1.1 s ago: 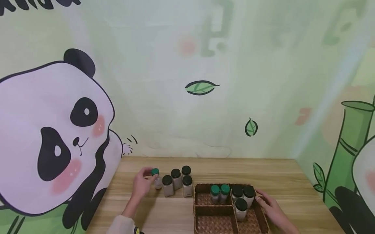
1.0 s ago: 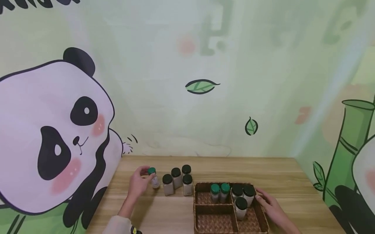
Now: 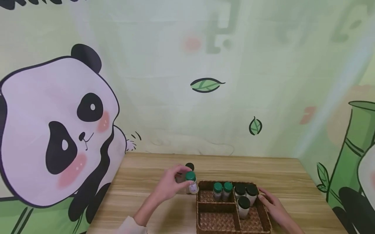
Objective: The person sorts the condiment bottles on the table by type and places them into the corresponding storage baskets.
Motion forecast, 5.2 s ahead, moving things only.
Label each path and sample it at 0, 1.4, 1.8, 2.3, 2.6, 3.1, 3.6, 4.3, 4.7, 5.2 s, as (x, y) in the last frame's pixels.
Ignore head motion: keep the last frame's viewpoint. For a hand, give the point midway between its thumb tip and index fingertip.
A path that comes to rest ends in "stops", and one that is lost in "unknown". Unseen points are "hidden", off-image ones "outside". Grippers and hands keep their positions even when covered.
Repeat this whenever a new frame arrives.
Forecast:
small green-capped spice bottle: (192, 182) (209, 190) stops
black-capped spice jar: (171, 182) (171, 182) (171, 182) (171, 182) (171, 182) (171, 182) (171, 182) (178, 178) (190, 183) (204, 201)
left hand: (190, 172) (207, 180) (207, 181) (197, 172) (181, 166) (172, 170) (172, 172) (177, 167) (188, 172) (202, 189)

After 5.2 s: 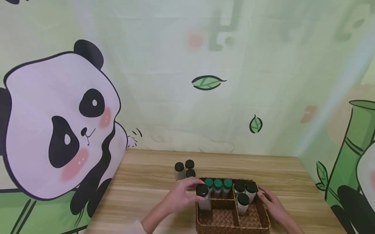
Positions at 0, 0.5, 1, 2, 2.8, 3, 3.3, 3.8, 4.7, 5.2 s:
black-capped spice jar: (203, 197) (204, 211) stops
black-capped spice jar: (190, 174) (190, 174) (190, 174) (190, 174) (191, 182) (189, 183) (184, 177) (205, 180) (253, 187) (258, 196)
left hand: (202, 186) (204, 198) (204, 201) (190, 170) (191, 172) (188, 170) (183, 165) (204, 166) (248, 174) (255, 184)

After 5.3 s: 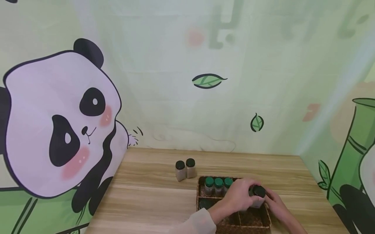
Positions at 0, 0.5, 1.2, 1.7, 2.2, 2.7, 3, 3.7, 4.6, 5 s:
black-capped spice jar: (180, 170) (180, 170) (180, 170) (180, 170) (180, 170) (180, 170) (180, 170) (181, 172) (213, 183) (219, 196)
left hand: (255, 185) (252, 192) (250, 192) (225, 174) (193, 160) (182, 160) (181, 161) (181, 161) (208, 167) (213, 178)

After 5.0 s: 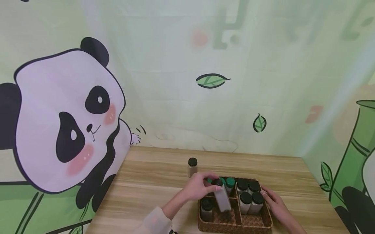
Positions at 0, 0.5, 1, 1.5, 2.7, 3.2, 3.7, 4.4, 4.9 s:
black-capped spice jar: (221, 195) (221, 203) (219, 210) (219, 210) (219, 210) (219, 210) (219, 210) (219, 210) hidden
black-capped spice jar: (193, 167) (193, 167) (193, 167) (193, 167) (192, 167) (192, 168) (204, 161) (232, 191) (233, 206)
left hand: (216, 178) (220, 189) (218, 198) (216, 192) (193, 157) (192, 158) (202, 152) (230, 179) (231, 195)

